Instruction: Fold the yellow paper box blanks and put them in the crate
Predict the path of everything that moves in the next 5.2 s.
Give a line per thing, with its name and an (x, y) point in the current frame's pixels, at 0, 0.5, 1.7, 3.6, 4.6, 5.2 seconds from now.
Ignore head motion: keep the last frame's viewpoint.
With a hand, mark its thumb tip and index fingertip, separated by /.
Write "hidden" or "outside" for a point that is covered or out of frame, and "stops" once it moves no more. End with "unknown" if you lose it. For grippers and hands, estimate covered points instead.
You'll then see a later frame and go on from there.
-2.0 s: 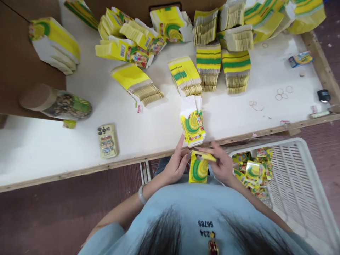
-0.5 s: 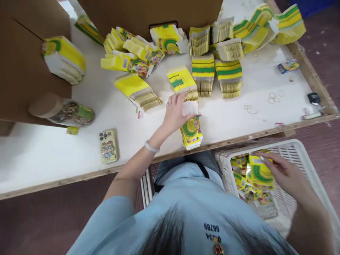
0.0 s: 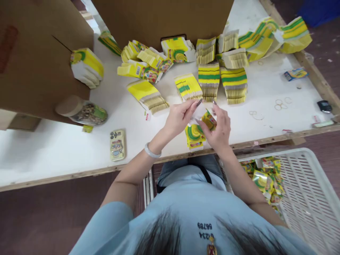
yellow paper box blank: (205, 120) (220, 133) (200, 171) hidden hidden hidden
yellow paper box blank: (194, 135) (194, 135) (194, 135) (221, 137) (203, 159) (199, 170)
left hand: (197, 103)/(203, 102) (215, 157)/(217, 128) (193, 161)/(195, 144) (213, 161)/(213, 128) (198, 164)/(198, 144) (192, 165)/(201, 151)
right hand: (201, 122)/(210, 106) (220, 131)/(208, 122) unknown

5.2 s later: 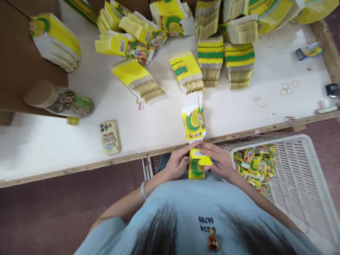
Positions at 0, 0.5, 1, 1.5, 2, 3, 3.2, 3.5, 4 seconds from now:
yellow paper box blank: (198, 163) (198, 162) (274, 170) hidden hidden hidden hidden hidden hidden
yellow paper box blank: (194, 120) (194, 120) (194, 120) (207, 109) (224, 128) (204, 131) (200, 144) (196, 161) (195, 163)
left hand: (191, 158)/(199, 143) (193, 154)/(199, 142) (201, 105)/(192, 90) (194, 92)/(197, 99) (216, 157)/(215, 119) (200, 136)/(201, 119) (195, 149)/(187, 124) (192, 155)/(195, 154) (191, 154)/(198, 143)
right hand: (203, 168)/(196, 153) (200, 160)/(197, 146) (268, 149)/(264, 148) (202, 114)/(212, 96) (213, 130)/(209, 113) (214, 126)/(215, 121) (206, 143)/(208, 133) (203, 149)/(198, 151) (197, 162)/(194, 148)

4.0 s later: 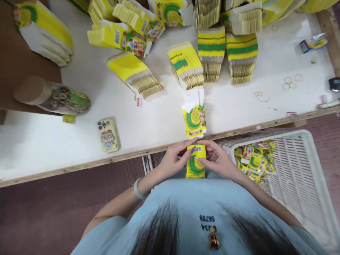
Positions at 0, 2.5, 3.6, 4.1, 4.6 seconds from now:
yellow paper box blank: (194, 118) (222, 130) (210, 137) (203, 147) (201, 161)
left hand: (192, 151)/(199, 140) (216, 161)/(214, 123) (203, 152)/(209, 141) (199, 148)/(191, 126) (192, 150)/(198, 136)

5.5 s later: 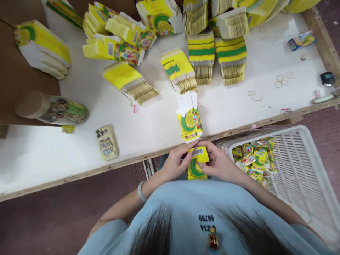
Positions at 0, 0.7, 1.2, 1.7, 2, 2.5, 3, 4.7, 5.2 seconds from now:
yellow paper box blank: (198, 162) (251, 160) hidden hidden hidden hidden hidden hidden hidden
yellow paper box blank: (190, 122) (190, 122) (196, 107) (216, 124) (198, 129) (193, 153) (192, 164) hidden hidden
yellow paper box blank: hidden hidden (186, 119) (186, 119) (186, 119) (186, 119) (186, 119) (194, 118) (205, 137)
left hand: (193, 154)/(200, 141) (188, 112)/(182, 97) (185, 91)/(188, 90) (213, 151)/(210, 115) (197, 138)/(201, 123) (186, 153)/(188, 136) (182, 155)/(190, 141) (186, 112)/(186, 118) (204, 159)/(204, 129)
right hand: (197, 165)/(193, 149) (246, 148)/(240, 144) (203, 115)/(212, 94) (214, 125)/(204, 110) (208, 123)/(204, 120) (199, 146)/(197, 141) (198, 164)/(189, 152) (191, 123)/(198, 106) unknown

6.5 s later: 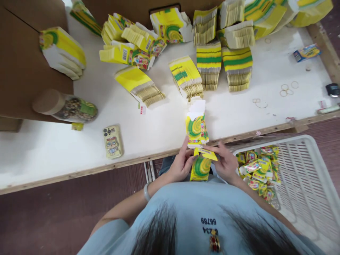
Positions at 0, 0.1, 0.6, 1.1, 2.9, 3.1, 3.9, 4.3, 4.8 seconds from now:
yellow paper box blank: (197, 127) (197, 127) (197, 127) (195, 124) (214, 138) (208, 145) (200, 162) (195, 167) (197, 165)
left hand: (194, 159)/(196, 140) (193, 160)/(200, 144) (196, 162)/(200, 146) (200, 100)/(195, 98) (213, 161)/(199, 123) (210, 170)/(206, 139) (197, 167)/(196, 145) (191, 156)/(195, 154) (193, 158)/(200, 146)
right hand: (207, 158)/(205, 149) (205, 168)/(201, 154) (206, 163)/(200, 150) unknown

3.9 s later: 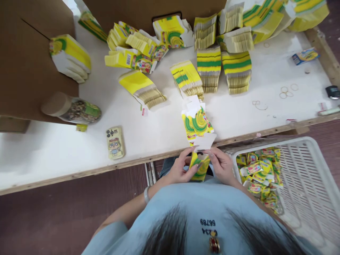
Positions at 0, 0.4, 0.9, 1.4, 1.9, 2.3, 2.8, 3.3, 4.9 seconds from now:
yellow paper box blank: (200, 162) (196, 167) (198, 165) (210, 166) hidden hidden hidden hidden hidden
yellow paper box blank: (200, 119) (200, 119) (200, 119) (200, 119) (195, 109) (205, 106) (209, 133) (200, 156) hidden
left hand: (197, 167)/(196, 146) (192, 157)/(196, 155) (193, 158)/(200, 147) (197, 146)/(204, 137) (197, 84)/(192, 86) (193, 88)/(195, 83) (208, 148)/(213, 124) (195, 158)/(191, 137) (187, 117)/(180, 120)
right hand: (208, 154)/(201, 156) (202, 152)/(205, 139) (199, 165)/(195, 150) (221, 154)/(215, 149) (250, 136)/(256, 121) (201, 109)/(209, 94) (219, 126)/(212, 119) (204, 153)/(204, 144) (269, 152)/(277, 145)

